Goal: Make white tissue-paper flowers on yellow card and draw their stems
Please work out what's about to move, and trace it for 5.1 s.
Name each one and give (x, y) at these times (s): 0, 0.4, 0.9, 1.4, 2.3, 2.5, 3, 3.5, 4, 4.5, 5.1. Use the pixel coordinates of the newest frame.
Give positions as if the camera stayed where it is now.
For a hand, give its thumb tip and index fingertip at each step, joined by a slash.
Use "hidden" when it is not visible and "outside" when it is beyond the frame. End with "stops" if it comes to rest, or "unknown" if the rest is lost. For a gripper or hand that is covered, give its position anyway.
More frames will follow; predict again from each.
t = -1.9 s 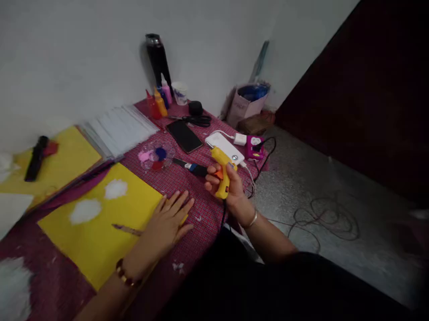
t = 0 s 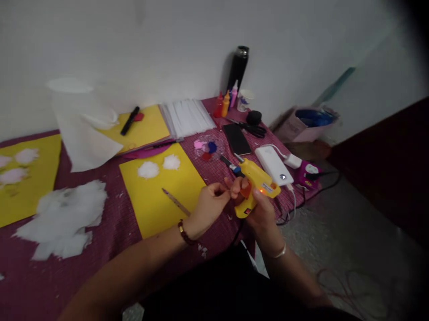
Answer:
yellow hot glue gun: (257, 180) (239, 164) (186, 164) (182, 173) (184, 171) (184, 172) (184, 172) (186, 177) (196, 184) (211, 191) (205, 185)
pointed wooden stick tool: (177, 202) (177, 202) (177, 202) (170, 212) (152, 223) (151, 224) (150, 235) (140, 233) (136, 228) (141, 224) (136, 219)
left hand: (234, 191)/(231, 197) (179, 215)/(174, 228) (167, 214)/(181, 203) (182, 219)/(182, 220) (164, 224)/(170, 225) (164, 224)/(171, 224) (166, 224)/(176, 214) (161, 223)/(171, 213) (153, 215)/(163, 201) (164, 214)/(157, 218) (153, 210)/(158, 209)
right hand: (254, 188)/(246, 189) (229, 173)/(226, 175) (179, 175)/(179, 170) (179, 182)/(185, 180) (183, 180)/(186, 176) (183, 181)/(186, 177) (183, 181)/(187, 177) (187, 190)/(191, 184) (198, 196)/(200, 192) (214, 203)/(210, 201) (204, 200)/(202, 194)

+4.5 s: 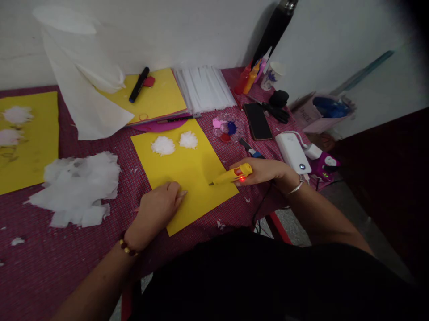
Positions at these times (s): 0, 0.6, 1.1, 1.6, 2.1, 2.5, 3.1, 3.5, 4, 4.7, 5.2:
yellow hot glue gun: (234, 174) (229, 168) (219, 167) (216, 169) (207, 167) (207, 166) (192, 164) (177, 170) (205, 154) (199, 158) (196, 158)
pointed wooden stick tool: (161, 201) (156, 196) (154, 195) (160, 199) (162, 204) (162, 205) (162, 206) stops
left hand: (183, 193)/(175, 195) (172, 188)/(175, 187) (171, 187)/(170, 194) (170, 191)/(173, 189) (183, 198)/(183, 185) (181, 199)/(183, 185) (181, 199)/(184, 186) (176, 203)/(185, 188) (183, 202)/(185, 187) stops
right hand: (237, 186)/(232, 183) (228, 183)/(224, 177) (217, 181)/(218, 175) (215, 181)/(218, 176) (207, 176)/(211, 172) (207, 175)/(210, 171) (193, 173)/(197, 169) (179, 181)/(183, 175) (202, 166)/(209, 162) (196, 168)/(203, 165) (194, 169)/(202, 165)

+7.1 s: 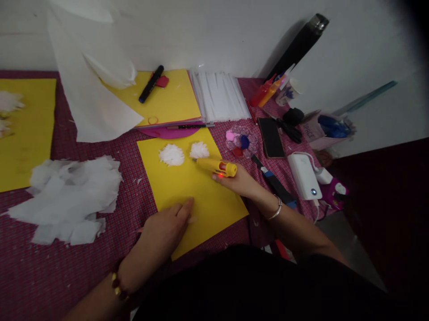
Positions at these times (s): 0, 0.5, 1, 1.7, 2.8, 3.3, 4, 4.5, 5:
yellow hot glue gun: (217, 167) (214, 169) (213, 175) (217, 186) (217, 188) (217, 188) (219, 185) stops
pointed wooden stick tool: (168, 225) (168, 225) (167, 224) (154, 219) (160, 219) (163, 219) stops
left hand: (184, 218)/(191, 201) (183, 219)/(190, 202) (186, 218)/(190, 201) (173, 207)/(174, 189) (175, 215)/(187, 201) (178, 215)/(188, 199) stops
right hand: (212, 177)/(214, 174) (211, 180)/(215, 177) (211, 186)/(216, 183) (217, 198)/(221, 193) (214, 200)/(222, 196) (211, 199)/(223, 195) (213, 195)/(227, 192) (215, 197)/(227, 192) (216, 196)/(224, 191)

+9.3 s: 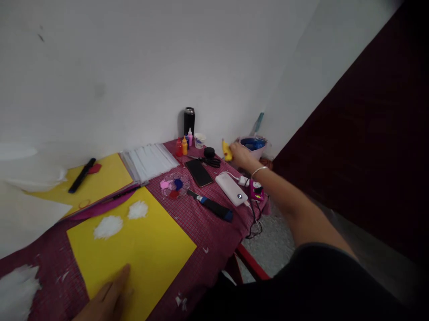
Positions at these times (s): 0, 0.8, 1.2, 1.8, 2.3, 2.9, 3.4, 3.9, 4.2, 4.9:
yellow hot glue gun: (227, 152) (213, 170) stops
pointed wooden stick tool: hidden hidden (166, 307) (150, 238) (159, 215) (159, 218) (147, 243) (146, 250) (143, 244) (146, 239)
small white tissue piece: hidden hidden hidden hidden hidden outside (67, 301) (107, 264) (103, 272) (118, 271)

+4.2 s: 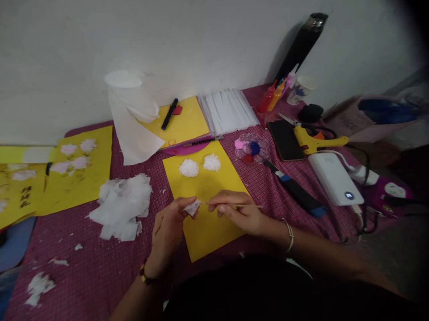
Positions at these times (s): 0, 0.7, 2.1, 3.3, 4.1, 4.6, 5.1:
pointed wooden stick tool: (229, 205) (229, 199) (222, 170) (231, 175) (229, 177) (237, 201) (233, 212)
small white tissue piece: (192, 208) (201, 211) (208, 184) (206, 189) stops
small white tissue piece: hidden hidden hidden hidden (113, 238) (183, 206) (194, 210)
left hand: (183, 205)/(196, 201) (202, 213)/(203, 208) (219, 229)/(223, 220) (217, 237)/(223, 225) (122, 244)/(124, 242) (187, 211)/(185, 209) (194, 208)/(199, 208)
right hand: (218, 209)/(207, 207) (217, 203)/(211, 203) (213, 174)/(212, 179) (222, 175)/(223, 180) (223, 178)/(222, 182) (224, 204)/(219, 204) (219, 214)/(209, 217)

